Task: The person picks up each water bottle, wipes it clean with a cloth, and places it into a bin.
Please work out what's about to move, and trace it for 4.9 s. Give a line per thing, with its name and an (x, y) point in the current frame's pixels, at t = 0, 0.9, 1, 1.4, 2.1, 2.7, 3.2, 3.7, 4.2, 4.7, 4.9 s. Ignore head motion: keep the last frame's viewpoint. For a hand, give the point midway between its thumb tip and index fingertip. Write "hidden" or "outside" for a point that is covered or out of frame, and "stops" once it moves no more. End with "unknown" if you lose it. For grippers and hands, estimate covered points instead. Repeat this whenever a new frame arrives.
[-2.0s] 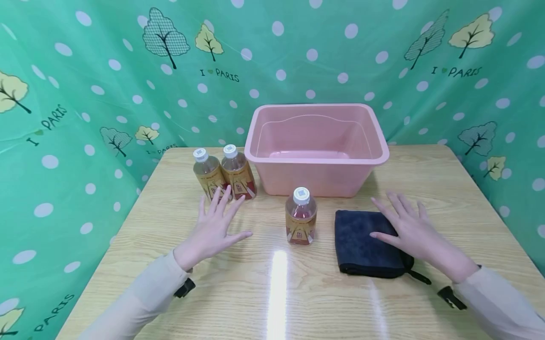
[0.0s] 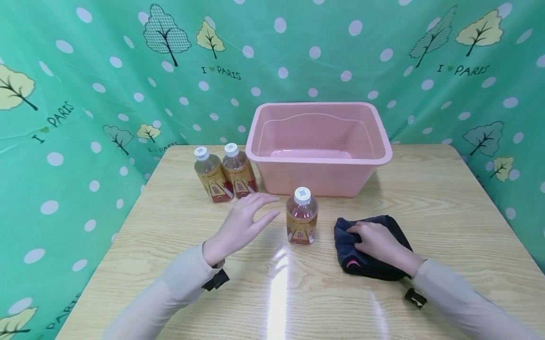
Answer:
dark gray cloth: (370, 247) (356, 245) (355, 244) (350, 241) (339, 234) (325, 229) (325, 228) (330, 235) (336, 243) (339, 246) (339, 247)
left hand: (275, 206) (295, 199) (298, 199) (301, 199) stops
right hand: (351, 239) (350, 229) (351, 228) (349, 224) (340, 215) (326, 210) (327, 212) (326, 218) (324, 224) (323, 229) (322, 230)

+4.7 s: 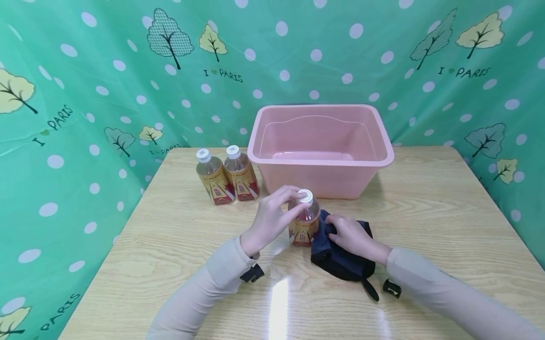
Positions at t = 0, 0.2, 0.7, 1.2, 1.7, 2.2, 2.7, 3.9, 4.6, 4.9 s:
dark gray cloth: (341, 248) (341, 249) (340, 249) (333, 236) (329, 231) (329, 234) (331, 240) (338, 249) (331, 235) (329, 232)
right hand: (325, 231) (324, 232) (327, 230) (330, 217) (329, 213) (329, 217) (327, 222) (325, 231) (329, 216) (329, 214)

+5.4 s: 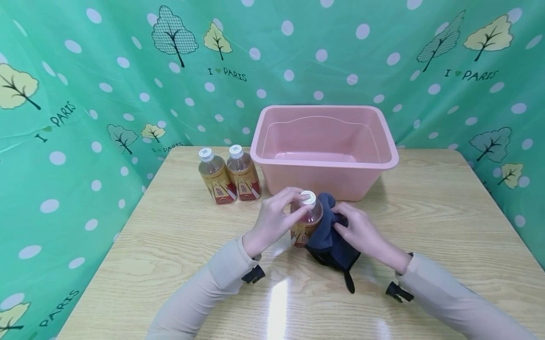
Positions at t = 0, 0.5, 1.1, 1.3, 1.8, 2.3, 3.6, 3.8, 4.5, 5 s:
dark gray cloth: (333, 237) (335, 244) (339, 247) (339, 248) (341, 249) (348, 250) (349, 249) (348, 249) (344, 242) (341, 234)
right hand: (332, 220) (329, 224) (327, 230) (327, 231) (331, 231) (345, 234) (348, 234) (348, 233) (346, 227) (343, 218)

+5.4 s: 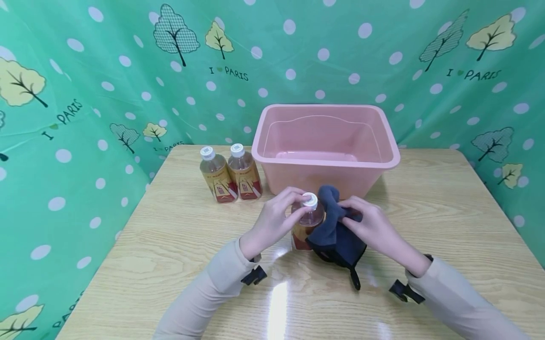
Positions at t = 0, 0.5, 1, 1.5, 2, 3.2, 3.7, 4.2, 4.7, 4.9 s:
dark gray cloth: (336, 231) (332, 231) (332, 234) (334, 242) (337, 248) (334, 235) (332, 238) (334, 245) (336, 249) (335, 249)
right hand: (338, 214) (334, 215) (333, 218) (330, 223) (327, 229) (334, 218) (332, 221) (329, 226) stops

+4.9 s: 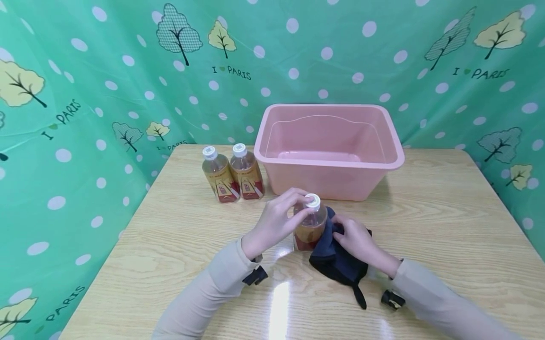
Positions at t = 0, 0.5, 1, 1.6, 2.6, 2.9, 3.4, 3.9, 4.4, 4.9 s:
dark gray cloth: (338, 250) (335, 240) (335, 236) (335, 241) (338, 251) (338, 251) (341, 251) (348, 252) stops
right hand: (330, 230) (335, 221) (336, 218) (333, 223) (329, 230) (329, 230) (336, 231) (347, 233) stops

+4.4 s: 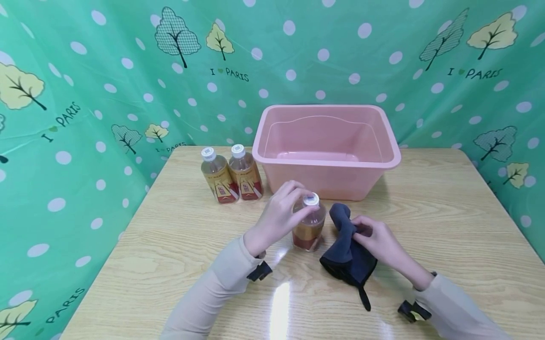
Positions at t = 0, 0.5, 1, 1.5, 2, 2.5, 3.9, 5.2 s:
dark gray cloth: (347, 250) (347, 250) (348, 250) (346, 245) (341, 235) (336, 230) (334, 244) (332, 238)
right hand: (349, 232) (348, 232) (347, 233) (347, 228) (344, 220) (338, 212) (330, 225) (333, 219)

